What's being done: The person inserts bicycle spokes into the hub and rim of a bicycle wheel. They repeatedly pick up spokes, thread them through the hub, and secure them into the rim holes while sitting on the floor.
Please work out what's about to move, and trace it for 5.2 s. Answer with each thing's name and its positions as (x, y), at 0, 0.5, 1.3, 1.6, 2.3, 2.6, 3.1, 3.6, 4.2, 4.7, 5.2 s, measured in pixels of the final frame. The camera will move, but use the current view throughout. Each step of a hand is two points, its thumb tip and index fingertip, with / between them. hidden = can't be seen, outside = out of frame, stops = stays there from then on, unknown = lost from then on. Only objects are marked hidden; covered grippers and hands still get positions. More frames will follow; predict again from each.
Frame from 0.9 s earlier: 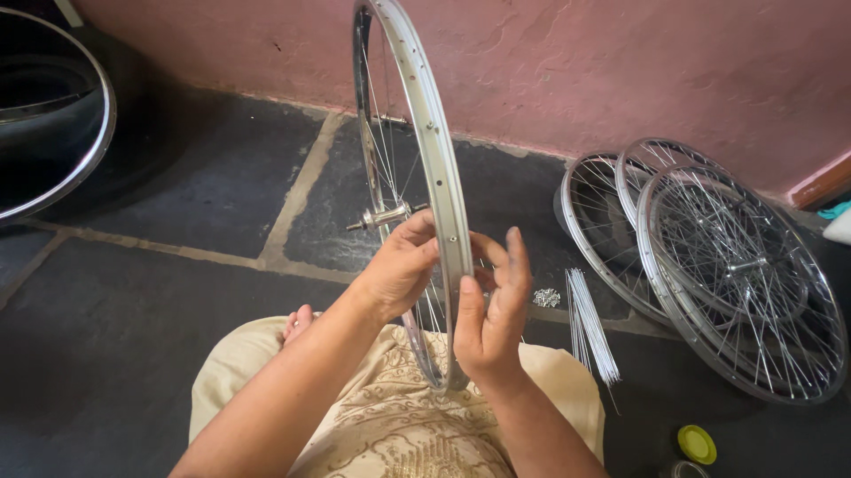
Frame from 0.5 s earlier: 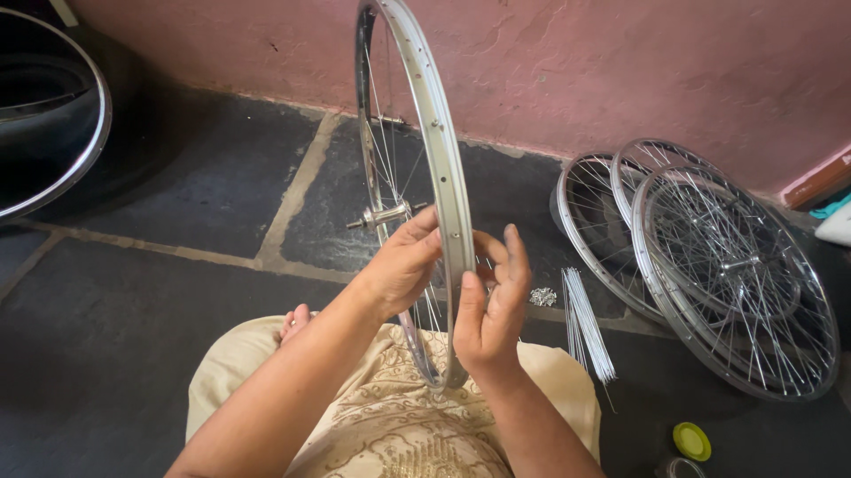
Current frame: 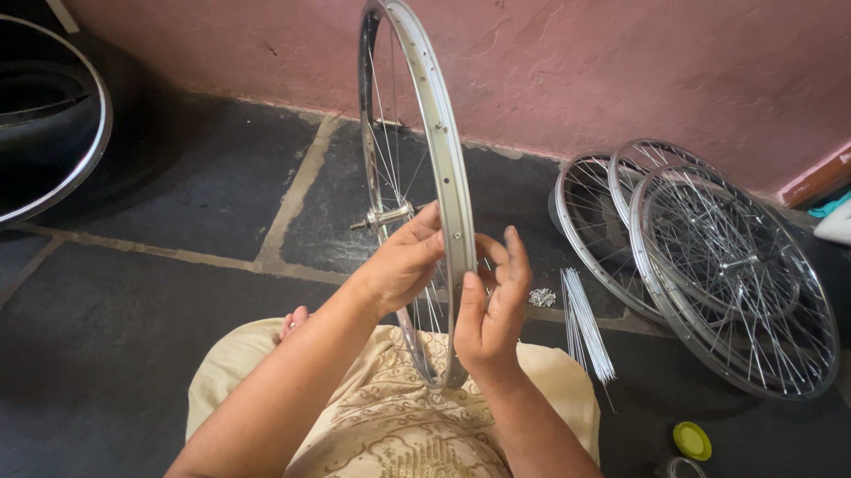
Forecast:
partly laced silver bicycle wheel: (415, 199) (416, 199) (417, 198) (386, 186) (354, 199) (382, 198) (410, 192) (433, 200) (453, 199) (459, 195) (445, 193)
left hand: (444, 234)/(464, 222) (446, 236)/(466, 226) (446, 217)/(465, 211) (407, 238)/(393, 190) (276, 318)/(278, 254) (291, 289)/(304, 228) (286, 253)/(307, 193) (309, 272)/(336, 219) (336, 248)/(369, 196) (343, 265)/(375, 213) (335, 273)/(361, 213)
right hand: (472, 277)/(511, 233) (472, 278)/(510, 233) (464, 321)/(473, 279) (367, 321)/(377, 262) (414, 320)/(407, 301) (396, 324)/(393, 301) (365, 285)/(355, 261) (486, 224)/(486, 216) (415, 297)/(402, 280) (426, 218)/(417, 189) (427, 217)/(417, 179)

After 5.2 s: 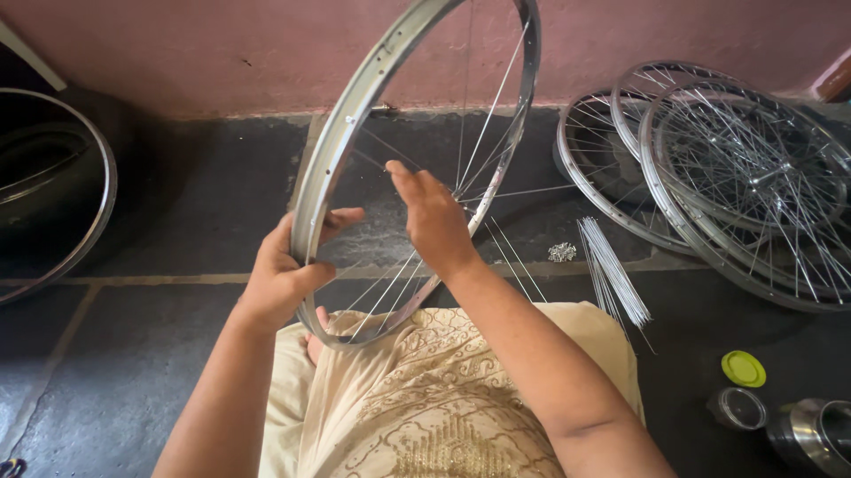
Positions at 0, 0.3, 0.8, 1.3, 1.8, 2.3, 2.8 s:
partly laced silver bicycle wheel: (423, 170) (438, 173) (426, 175) (421, 183) (400, 191) (379, 179) (369, 170)
left hand: (329, 274)/(341, 210) (336, 285)/(351, 233) (337, 311)/(342, 264) (367, 266)/(341, 196) (350, 324)/(367, 261) (325, 301)/(330, 217) (311, 297)/(315, 214)
right hand: (413, 198)/(393, 161) (416, 182)/(423, 182) (415, 188)/(412, 177) (410, 206)/(408, 197) (378, 242)/(375, 242) (521, 211)/(520, 206) (550, 260)/(553, 254)

